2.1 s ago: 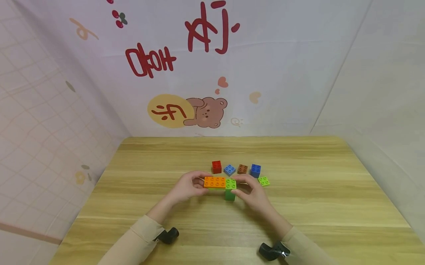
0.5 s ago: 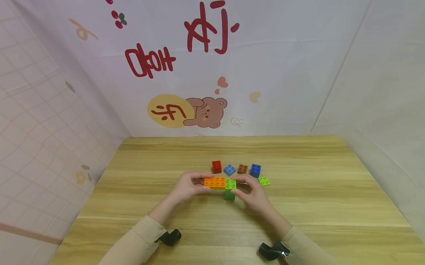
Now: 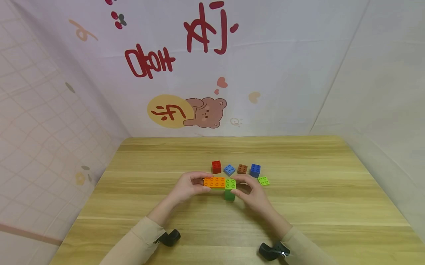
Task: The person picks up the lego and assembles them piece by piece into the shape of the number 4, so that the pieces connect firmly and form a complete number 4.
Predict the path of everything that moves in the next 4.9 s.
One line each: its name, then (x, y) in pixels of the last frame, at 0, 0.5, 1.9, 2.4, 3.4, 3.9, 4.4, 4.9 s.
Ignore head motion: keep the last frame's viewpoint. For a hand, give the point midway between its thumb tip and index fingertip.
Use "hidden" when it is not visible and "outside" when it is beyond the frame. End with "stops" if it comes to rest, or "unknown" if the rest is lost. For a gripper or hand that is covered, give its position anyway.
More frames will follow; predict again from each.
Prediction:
lime green square lego plate: (264, 180) (264, 180) (263, 180) (263, 181) (264, 183) (260, 184) (252, 181) (242, 180)
right hand: (233, 186) (245, 184) (265, 180) (264, 182) (266, 184) (261, 185) (252, 182) (242, 182)

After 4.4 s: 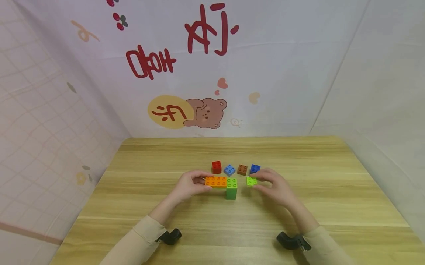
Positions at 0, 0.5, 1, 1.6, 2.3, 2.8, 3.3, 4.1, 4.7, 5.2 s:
lime green square lego plate: (252, 181) (242, 180) (235, 182) stops
right hand: (252, 182) (242, 182) (235, 185) (232, 184) stops

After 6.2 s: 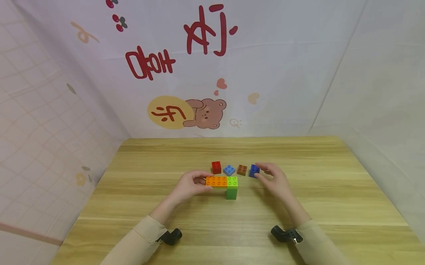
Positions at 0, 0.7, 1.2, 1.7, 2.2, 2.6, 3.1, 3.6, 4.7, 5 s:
dark blue square lego brick: (255, 171) (255, 171) (255, 171) (255, 171) (256, 174) (253, 169) (247, 170) (240, 173) (238, 176) (237, 176)
right hand: (257, 170) (257, 170) (257, 170) (257, 170) (259, 172) (255, 167) (249, 169) (243, 174) stops

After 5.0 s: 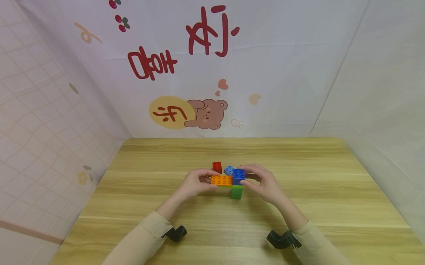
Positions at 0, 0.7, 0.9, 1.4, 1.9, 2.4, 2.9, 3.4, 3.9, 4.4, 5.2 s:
left hand: (218, 183) (218, 183) (218, 182) (219, 183) (218, 183) (218, 182) (213, 171) (214, 162) (217, 163) (218, 166) (218, 166)

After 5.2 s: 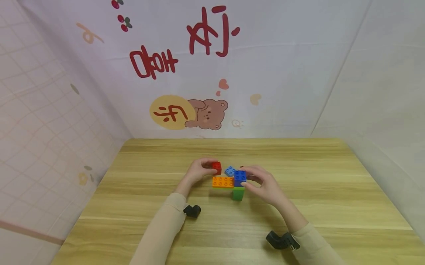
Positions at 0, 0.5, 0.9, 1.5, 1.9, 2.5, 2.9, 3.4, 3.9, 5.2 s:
red square lego brick: (216, 168) (211, 160) (210, 166) (212, 174) stops
left hand: (218, 166) (213, 158) (212, 164) (214, 171) (215, 172) stops

